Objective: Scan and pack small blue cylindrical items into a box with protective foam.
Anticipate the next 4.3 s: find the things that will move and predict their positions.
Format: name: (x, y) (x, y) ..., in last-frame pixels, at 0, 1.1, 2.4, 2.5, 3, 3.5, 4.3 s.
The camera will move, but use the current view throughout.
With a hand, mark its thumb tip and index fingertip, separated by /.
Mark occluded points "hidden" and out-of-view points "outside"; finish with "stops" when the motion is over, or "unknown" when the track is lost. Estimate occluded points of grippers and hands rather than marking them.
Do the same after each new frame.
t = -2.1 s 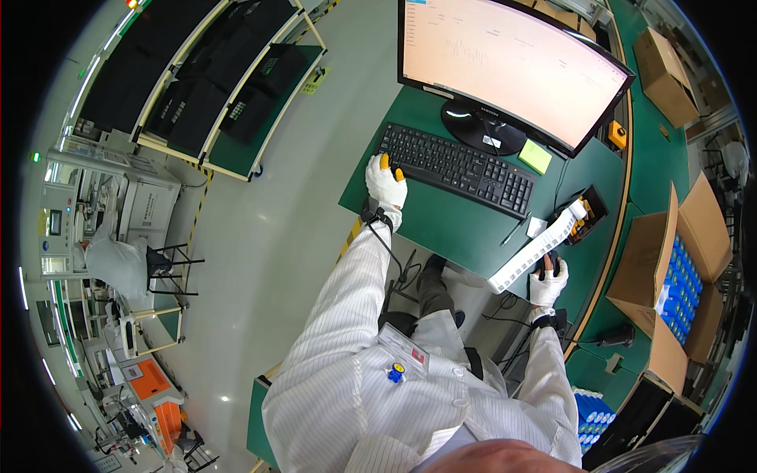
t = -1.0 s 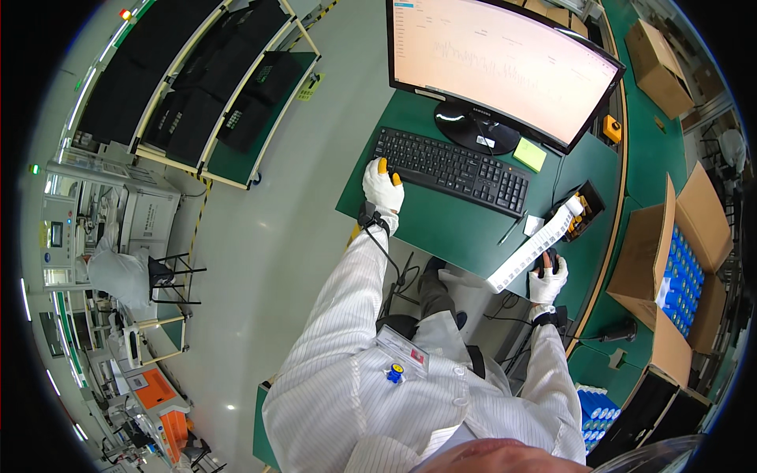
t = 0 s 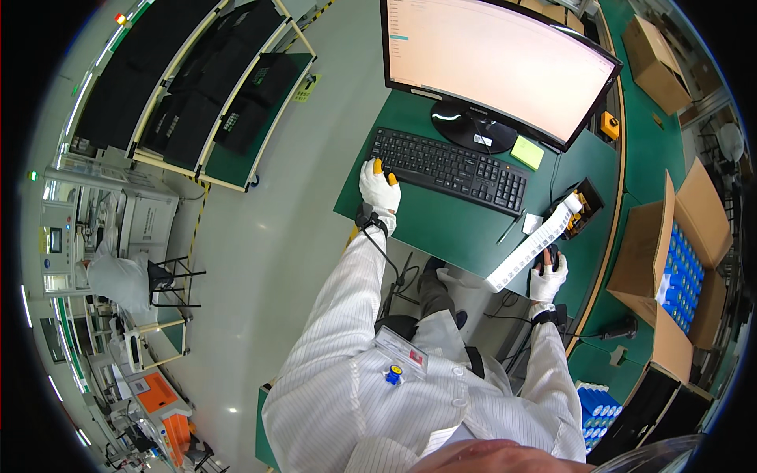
black handheld barcode scanner: (622, 328) (622, 328) (617, 335) (604, 328) (497, 167) (486, 142) (539, 283)
right hand: (540, 267)/(547, 248) (539, 267)/(545, 249) (595, 330)/(609, 336) (583, 321)/(585, 325) (486, 187)/(490, 189) (473, 167)/(479, 169) (519, 298)/(520, 298)

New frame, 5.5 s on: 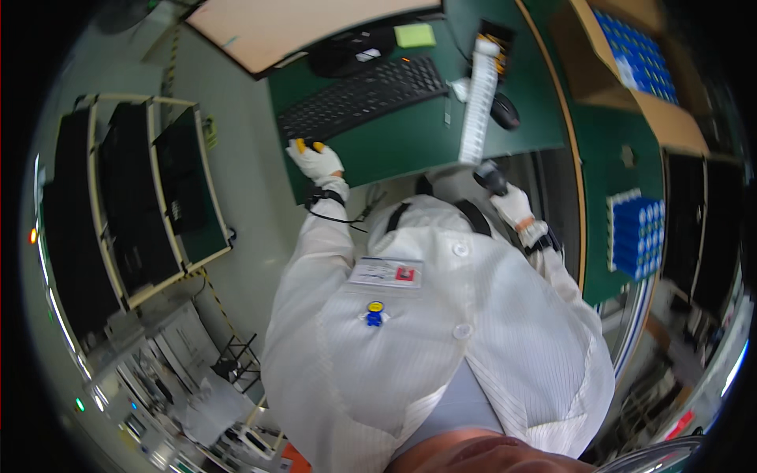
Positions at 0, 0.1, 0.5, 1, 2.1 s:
black handheld barcode scanner: (491, 179) (494, 181) (497, 172) (497, 164) (496, 165)

